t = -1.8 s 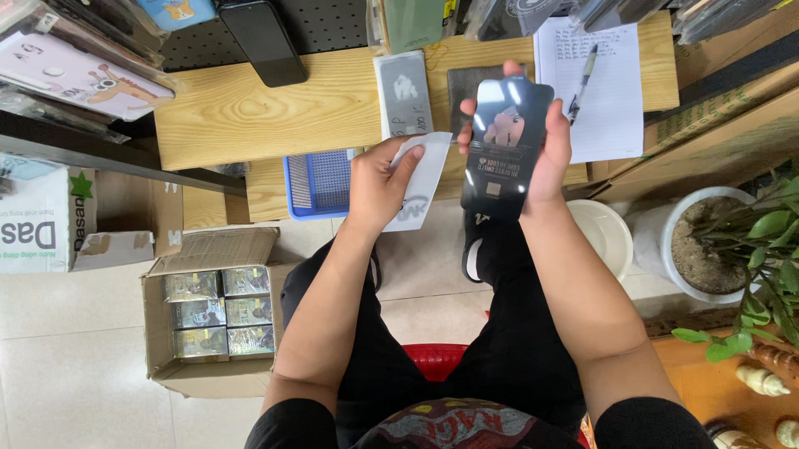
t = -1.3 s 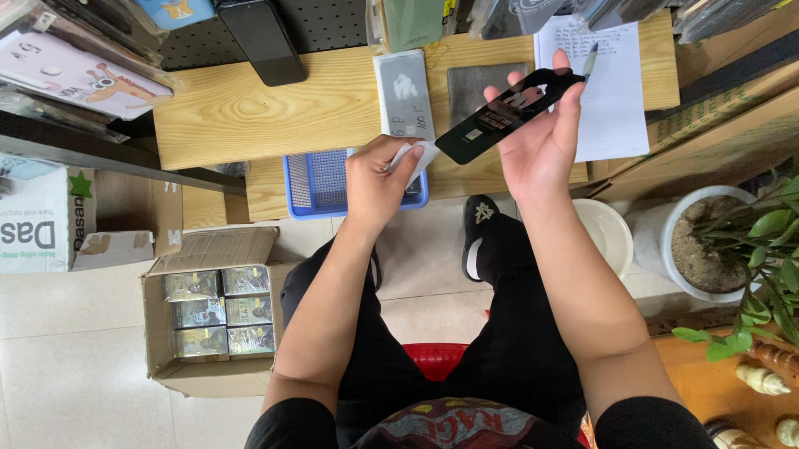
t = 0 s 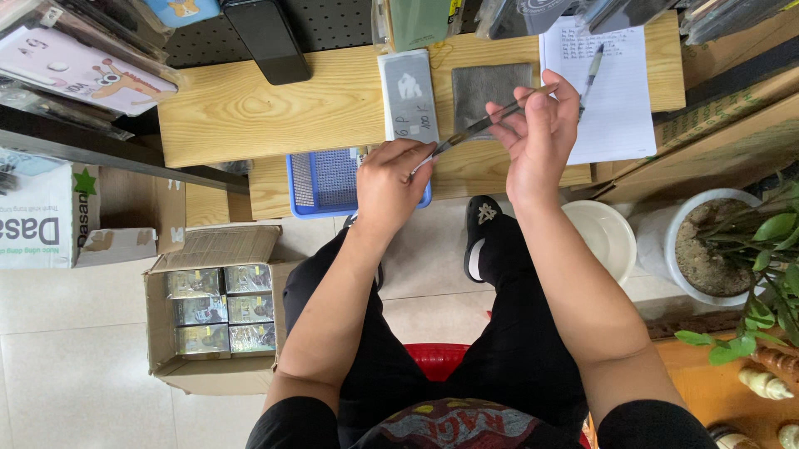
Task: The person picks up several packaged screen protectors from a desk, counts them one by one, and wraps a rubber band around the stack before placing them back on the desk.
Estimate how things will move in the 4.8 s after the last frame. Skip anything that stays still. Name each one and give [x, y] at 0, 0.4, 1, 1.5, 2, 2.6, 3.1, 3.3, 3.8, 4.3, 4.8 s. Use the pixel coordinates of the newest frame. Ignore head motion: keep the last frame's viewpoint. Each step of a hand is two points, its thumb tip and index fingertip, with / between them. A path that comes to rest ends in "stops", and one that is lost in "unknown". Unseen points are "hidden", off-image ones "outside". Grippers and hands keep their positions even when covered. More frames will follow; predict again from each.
black glass screen protector: [482, 123] [460, 130] hidden hidden hidden hidden hidden hidden hidden hidden hidden
white sleeve marked 6P: [422, 162] [423, 162] [419, 188] [434, 183] [420, 133] [437, 136] [433, 128] [433, 128] [417, 130] [439, 133] [433, 131]
left hand: [431, 162]/[434, 151] [436, 163]/[438, 155] [427, 153]/[432, 157] [438, 177]/[432, 138] [398, 139]/[368, 118] [428, 153]/[385, 138] [396, 138]/[389, 124] [393, 137]/[385, 122] [380, 132]/[351, 102] [432, 152]/[391, 133] [413, 141]/[391, 133]
right hand: [538, 101]/[544, 84] [478, 133]/[495, 93] [433, 170]/[434, 128] [449, 161]/[443, 138] [452, 150]/[455, 141] [440, 150]/[484, 145] [458, 133]/[473, 125] [459, 132]/[470, 131] [447, 151]/[452, 115] [437, 147]/[478, 130] [452, 141]/[471, 133]

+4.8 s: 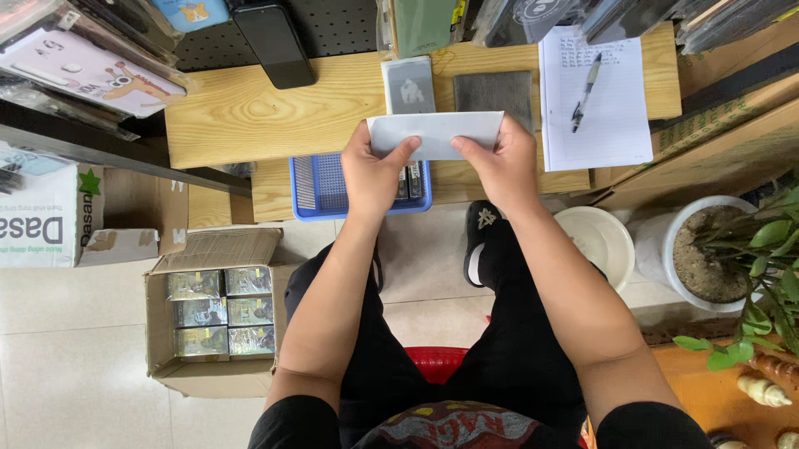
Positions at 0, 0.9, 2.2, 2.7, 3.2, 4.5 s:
white sleeve marked 6P: [434, 135] [408, 110] hidden hidden hidden hidden
stack of white packaged screen protectors: [408, 87] [405, 103] [396, 123] [419, 108] [421, 107] [406, 147]
left hand: [415, 144]/[394, 136] [387, 119]/[380, 119] [406, 147]/[385, 130] [425, 127]/[396, 100] [413, 127]/[391, 93] [420, 172]/[419, 136]
right hand: [454, 145]/[472, 137] [436, 141]/[423, 125] [419, 165]/[424, 142] [429, 127]/[451, 92] [433, 128]/[440, 110] [446, 150]/[458, 114]

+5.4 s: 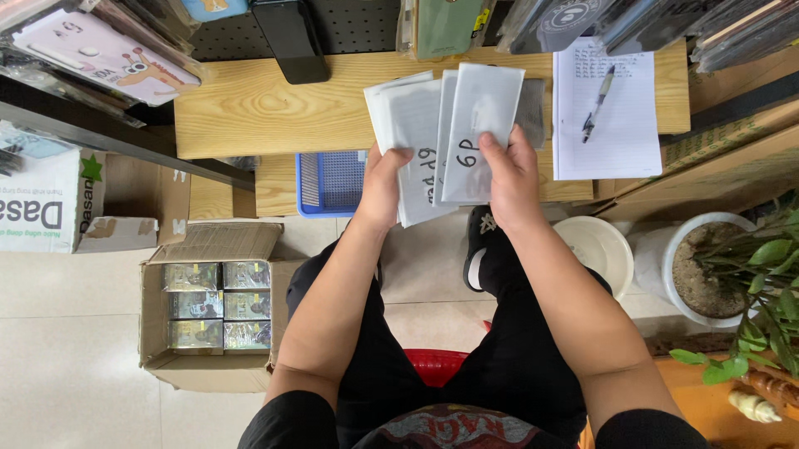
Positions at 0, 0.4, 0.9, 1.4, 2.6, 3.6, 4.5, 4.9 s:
stack of white packaged screen protectors: [442, 141] [430, 144] [442, 141] [435, 144] [439, 143] [450, 135] [443, 136] [457, 127]
left hand: [418, 159]/[419, 126] [428, 154]/[419, 123] [420, 153]/[417, 124] [440, 154]/[425, 124] [424, 149]/[419, 121] [406, 143]/[416, 124] [416, 135]/[418, 133] [405, 129]/[417, 124]
right hand: [486, 132]/[484, 134] [466, 144]/[461, 147] [492, 137]/[483, 136] [476, 143]/[472, 143] [480, 144]/[476, 138] [503, 134]/[497, 126] [486, 139]/[483, 130] [505, 129]/[504, 118]

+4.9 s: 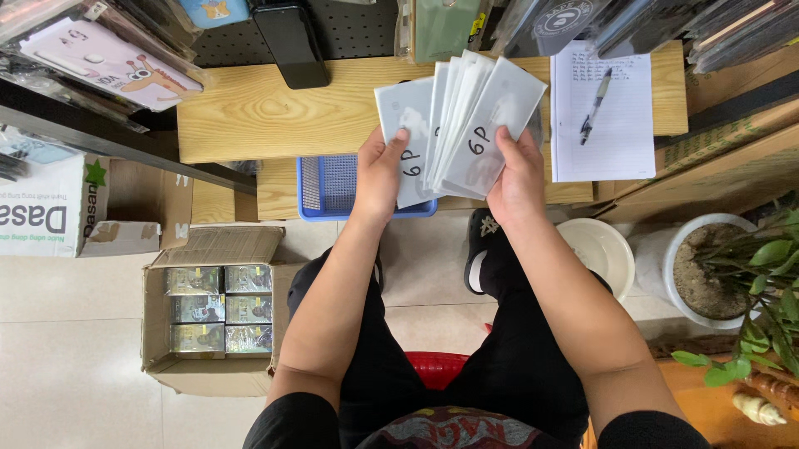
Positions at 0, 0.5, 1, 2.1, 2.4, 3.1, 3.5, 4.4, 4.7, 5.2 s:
stack of white packaged screen protectors: [454, 130] [425, 115] [396, 121] [360, 129] [395, 145] [410, 167] [437, 192] [451, 175] [445, 173] [439, 175]
yellow rubber band: hidden hidden hidden hidden [439, 126] [497, 132] [482, 138] [448, 151] [421, 188] [441, 164]
left hand: [403, 133]/[415, 127] [409, 130]/[410, 105] [400, 143]/[387, 96] [353, 129]/[362, 121] [397, 139]/[396, 135] [408, 163]/[428, 152] [456, 198]/[440, 188] [453, 202]/[452, 171] [448, 181]/[443, 159] [435, 176]/[441, 156]
right hand: [503, 132]/[501, 121] [435, 130]/[434, 112] [402, 142]/[416, 117] [436, 68]/[439, 71] [445, 126]/[438, 122] [526, 133]/[523, 138] [459, 183]/[451, 159] [468, 179]/[460, 150] [440, 235]/[432, 243] [445, 162]/[444, 165]

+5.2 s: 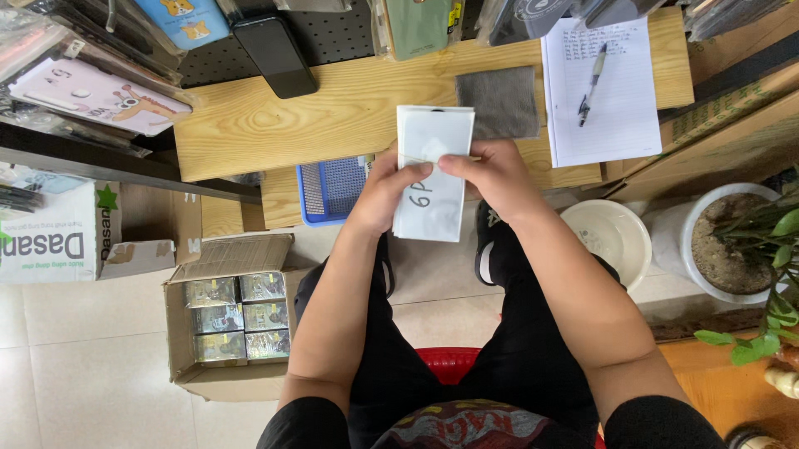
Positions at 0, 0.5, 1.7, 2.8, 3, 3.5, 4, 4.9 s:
stack of white packaged screen protectors: [432, 173] [434, 156] [459, 176] [415, 148] [419, 152] [356, 125] [361, 129] [334, 99]
yellow rubber band: [432, 162] [432, 148] [452, 160] [416, 138] [419, 139] [352, 116] [360, 118] [330, 91]
left hand: [429, 175]/[433, 153] [442, 159]/[434, 140] [455, 201]/[463, 173] [418, 149]/[407, 129] [421, 152]/[411, 133] [350, 123]/[354, 116] [345, 129]/[359, 118] [332, 83]/[313, 75]
right hand: [435, 160]/[436, 163] [448, 148]/[462, 168] [444, 198]/[441, 153] [450, 149]/[451, 121] [450, 153]/[452, 139] [465, 120]/[465, 115] [444, 72]/[447, 71] [421, 92]/[422, 84]

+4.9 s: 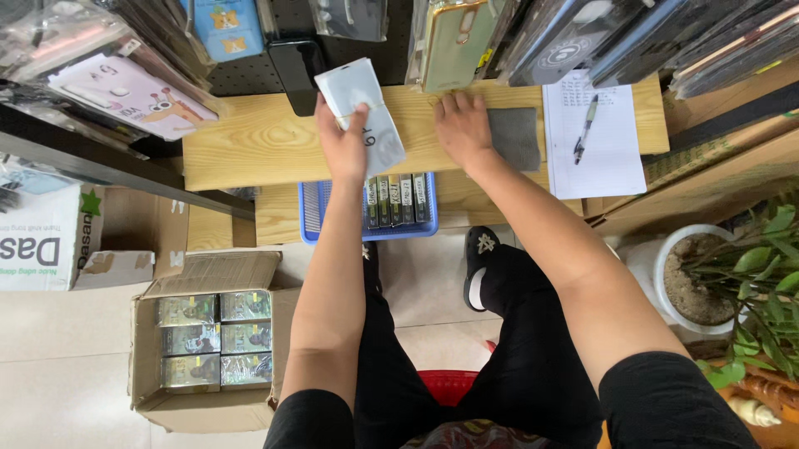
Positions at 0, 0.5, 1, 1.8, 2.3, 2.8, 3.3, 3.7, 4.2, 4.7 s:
stack of white packaged screen protectors: [362, 118] [445, 179] [456, 202] [454, 211] [465, 214] [452, 192] [443, 184] [488, 154] [459, 165] [422, 161]
yellow rubber band: [358, 111] [452, 173] [462, 192] [459, 205] [465, 208] [452, 187] [446, 181] [487, 150] [460, 159] [420, 154]
yellow rubber band: hidden hidden hidden [517, 148] [507, 157] [449, 210] [452, 185] [483, 167] [460, 179] [426, 171]
left hand: [364, 103]/[342, 94] [445, 173]/[444, 161] [453, 193]/[457, 185] [449, 202]/[458, 195] [473, 214]/[469, 197] [455, 188]/[452, 185] [444, 178]/[434, 169] [467, 200]/[444, 160] [464, 196]/[451, 166] [418, 171]/[413, 163]
right hand: [440, 120]/[440, 113] [473, 177]/[461, 175] [480, 177]/[470, 175] [551, 144]/[577, 107] [494, 219]/[534, 121] [451, 245]/[451, 219] [465, 192]/[462, 187] [505, 156]/[498, 157] [509, 154]/[507, 141] [474, 168]/[469, 165]

